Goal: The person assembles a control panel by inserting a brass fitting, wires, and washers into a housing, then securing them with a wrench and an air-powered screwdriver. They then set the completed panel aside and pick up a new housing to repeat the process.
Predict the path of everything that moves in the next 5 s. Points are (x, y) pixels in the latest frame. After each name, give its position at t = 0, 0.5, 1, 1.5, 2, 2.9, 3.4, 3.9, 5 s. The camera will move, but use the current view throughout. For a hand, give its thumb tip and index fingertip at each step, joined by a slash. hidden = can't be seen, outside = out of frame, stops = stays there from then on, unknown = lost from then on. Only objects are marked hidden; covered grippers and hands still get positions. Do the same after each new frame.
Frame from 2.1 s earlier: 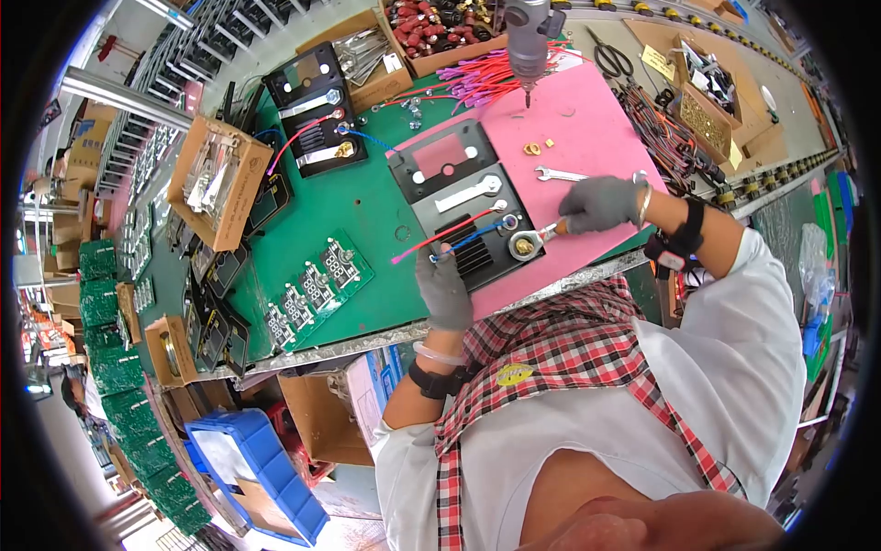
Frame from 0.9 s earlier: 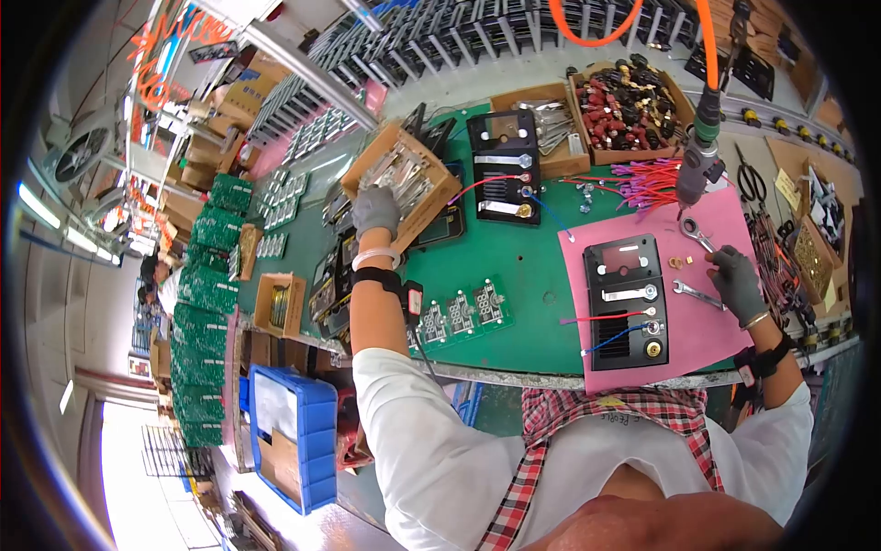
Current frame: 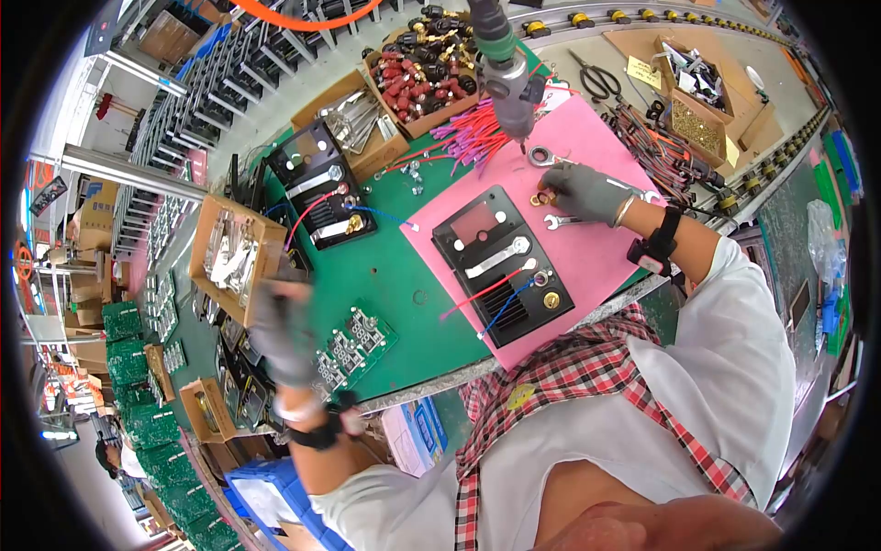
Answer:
flat silver metal strip with ring end: (282, 287) (532, 316) stops
brass washer: (542, 197) (538, 197) (544, 215) (551, 302) (551, 301) hidden hidden hidden hidden
brass nut: (535, 200) (535, 200) (535, 200) (535, 200) (535, 201) (551, 303) stops
small brass screw: (548, 199) (548, 199) (548, 199) (548, 199) (548, 199) (548, 199) (548, 199) (548, 199) (555, 305)
left hand: (307, 290)/(302, 287) (518, 326)/(521, 311) stops
right hand: (552, 197)/(542, 186) (542, 204)/(539, 192) (547, 225)/(543, 212) (561, 307)/(550, 291) (545, 209)/(533, 194) (573, 313)/(569, 292) (567, 320)/(563, 297) (567, 253)/(561, 239) (565, 320)/(565, 298)

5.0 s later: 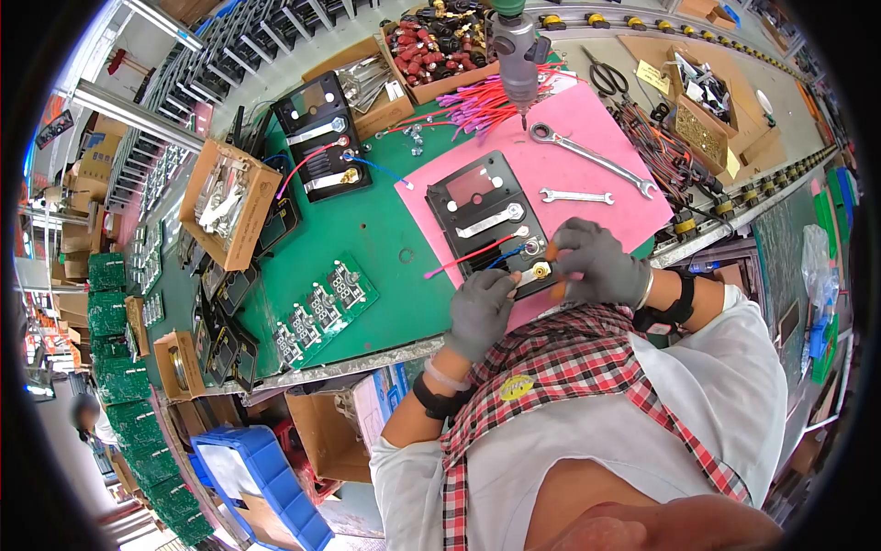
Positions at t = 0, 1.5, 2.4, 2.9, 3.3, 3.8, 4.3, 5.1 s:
black panel housing with red and blue wires: (493, 227) (493, 227) (497, 228) (498, 229) (500, 227) (493, 230) (489, 235) (374, 200)
large silver ratchet wrench: (596, 158) (596, 158) (611, 247) (603, 238) (607, 272) (606, 270) (601, 295) (578, 156)
brass nut: (541, 270) hidden (554, 255) (555, 264) (554, 267) (553, 266) (554, 266) (360, 181)
left hand: (510, 291)/(516, 276) (508, 288)/(509, 271) (471, 263)/(475, 262) (483, 268)/(482, 262) (481, 262)/(483, 248) (497, 304)/(496, 274) (509, 302)/(495, 277) (352, 250)/(352, 234)
right hand: (554, 287)/(556, 263) (552, 274)/(541, 258) (594, 251)/(584, 251) (591, 250)/(597, 253) (590, 271)/(589, 282) (590, 268)/(587, 276) (584, 293)/(578, 303) (578, 187)/(565, 162)

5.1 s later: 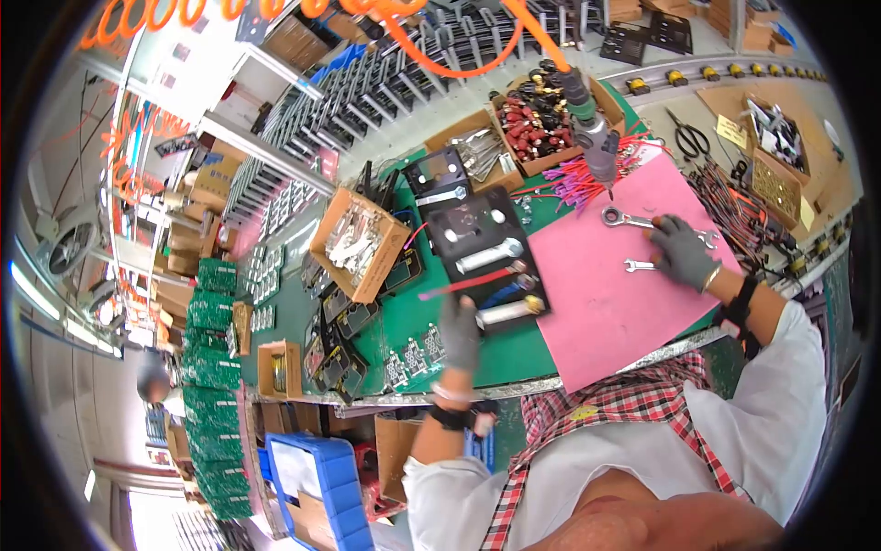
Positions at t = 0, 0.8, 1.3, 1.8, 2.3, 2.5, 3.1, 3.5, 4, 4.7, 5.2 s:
black panel housing with red and blue wires: (489, 262) (434, 237) (444, 235) (447, 226) (448, 212) (448, 221) (445, 224) stops
black panel housing with red and blue wires: (443, 190) (443, 190) (431, 178) (433, 170) stops
black panel housing with blue wire: hidden hidden hidden hidden hidden hidden hidden hidden (303, 351) (308, 332) (259, 355)
left hand: (468, 299)/(469, 286) (429, 277)/(416, 259) (437, 278)/(421, 254) (443, 274)/(420, 247) (451, 261)/(430, 233) (445, 273)/(428, 241) (435, 279)/(435, 265) (437, 257)/(423, 250) (374, 299)/(366, 292) (321, 350)/(315, 349) (261, 361)/(261, 366)
right hand: (659, 254)/(648, 232) (507, 219)/(506, 210) (473, 214)/(478, 210) (465, 201)/(470, 191) (458, 182)/(467, 177) (454, 182)/(463, 178) (463, 198)/(461, 183) (463, 199)/(460, 188) (475, 201)/(472, 185) (621, 258)/(612, 249) (627, 270)/(619, 264)

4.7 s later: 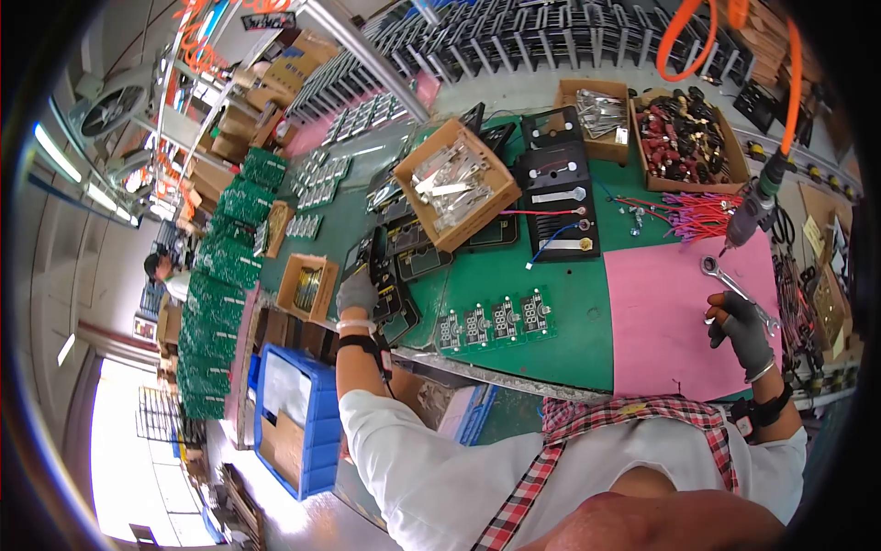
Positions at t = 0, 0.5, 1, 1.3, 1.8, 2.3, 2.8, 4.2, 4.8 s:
black panel housing with blue wire: (365, 262) (298, 269) (474, 240) (652, 345) (664, 339) stops
small silver bolt: hidden hidden hidden hidden (633, 216) (705, 292) hidden (707, 326) (689, 328)
left hand: (372, 284)/(364, 280) (299, 277)/(296, 282) (389, 244)/(388, 228) (665, 281)/(660, 279) (642, 235)/(633, 229) (709, 287)/(708, 285) (593, 122)/(587, 119) (661, 334)/(665, 315) (658, 328)/(659, 319)
right hand: (719, 314)/(712, 301) (720, 328)/(713, 318) (727, 324)/(724, 283) (685, 380)/(682, 327) (742, 321)/(740, 303) (717, 306)/(715, 293) (736, 352)/(733, 338) (715, 335)/(711, 324) (692, 343)/(694, 329)

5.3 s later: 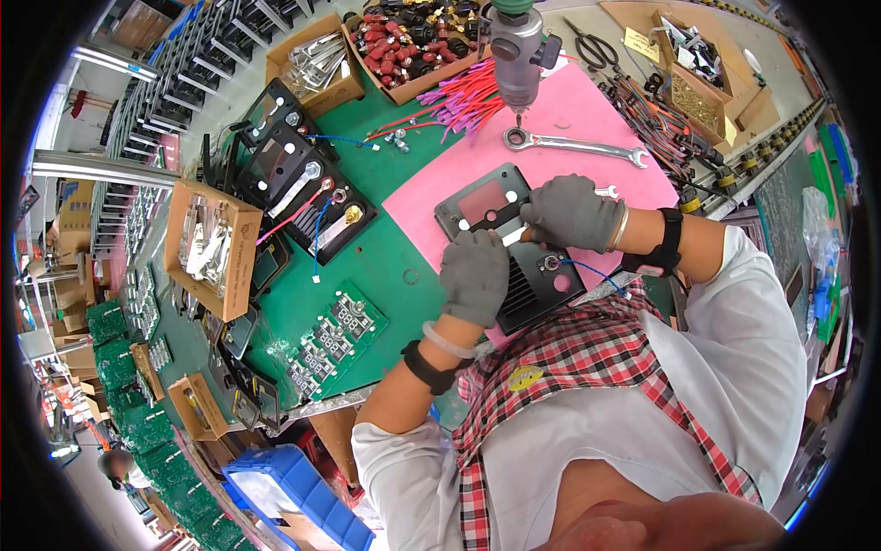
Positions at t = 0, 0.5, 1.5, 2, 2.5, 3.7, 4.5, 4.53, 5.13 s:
gray and green pneumatic screwdriver: (518, 58) (518, 58) (518, 58) (518, 58) (592, 50) (591, 179) (586, 205) (586, 203) (603, 96)
left hand: (491, 247)/(485, 241) (494, 245)/(486, 244) (491, 251)/(486, 242) (490, 253)/(486, 245) (488, 252)/(485, 240) (491, 253)/(488, 249) (493, 257)/(491, 245) (494, 257)/(492, 244) (510, 264)/(483, 252)
right hand: (541, 239)/(543, 221) (546, 237)/(536, 217) (540, 237)/(539, 218) (542, 148)/(557, 115) (547, 120)/(522, 72) (546, 236)/(514, 177) (544, 245)/(520, 198) (544, 244)/(519, 197) (536, 129)/(527, 70)

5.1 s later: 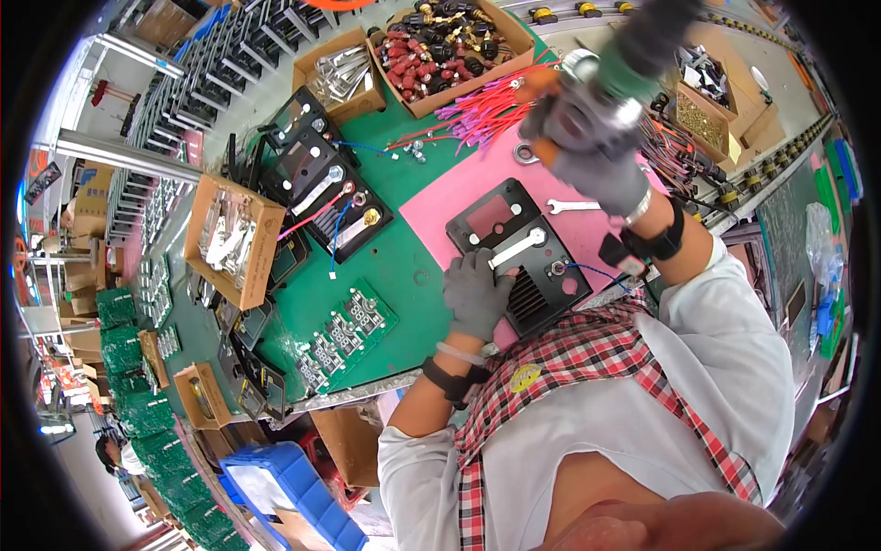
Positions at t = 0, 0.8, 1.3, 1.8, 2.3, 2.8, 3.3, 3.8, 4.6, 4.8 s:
gray and green pneumatic screwdriver: (595, 113) (525, 68) stops
left hand: (514, 270)/(490, 257) (508, 264)/(478, 263) (506, 265)/(475, 258) (527, 246)/(499, 235) (522, 252)/(496, 242) (503, 264)/(485, 253) (502, 265)/(488, 260) (374, 323)/(420, 276) (417, 490)/(430, 466) (473, 303)/(446, 281)
right hand: (536, 142)/(529, 91) (730, 159)/(747, 148) (797, 299)/(809, 316) (795, 292)/(807, 307) (694, 206)/(706, 175) (583, 247)/(570, 230) (547, 246)/(540, 232) (562, 229)/(552, 213) (532, 177)/(519, 160) (513, 133)/(507, 100)

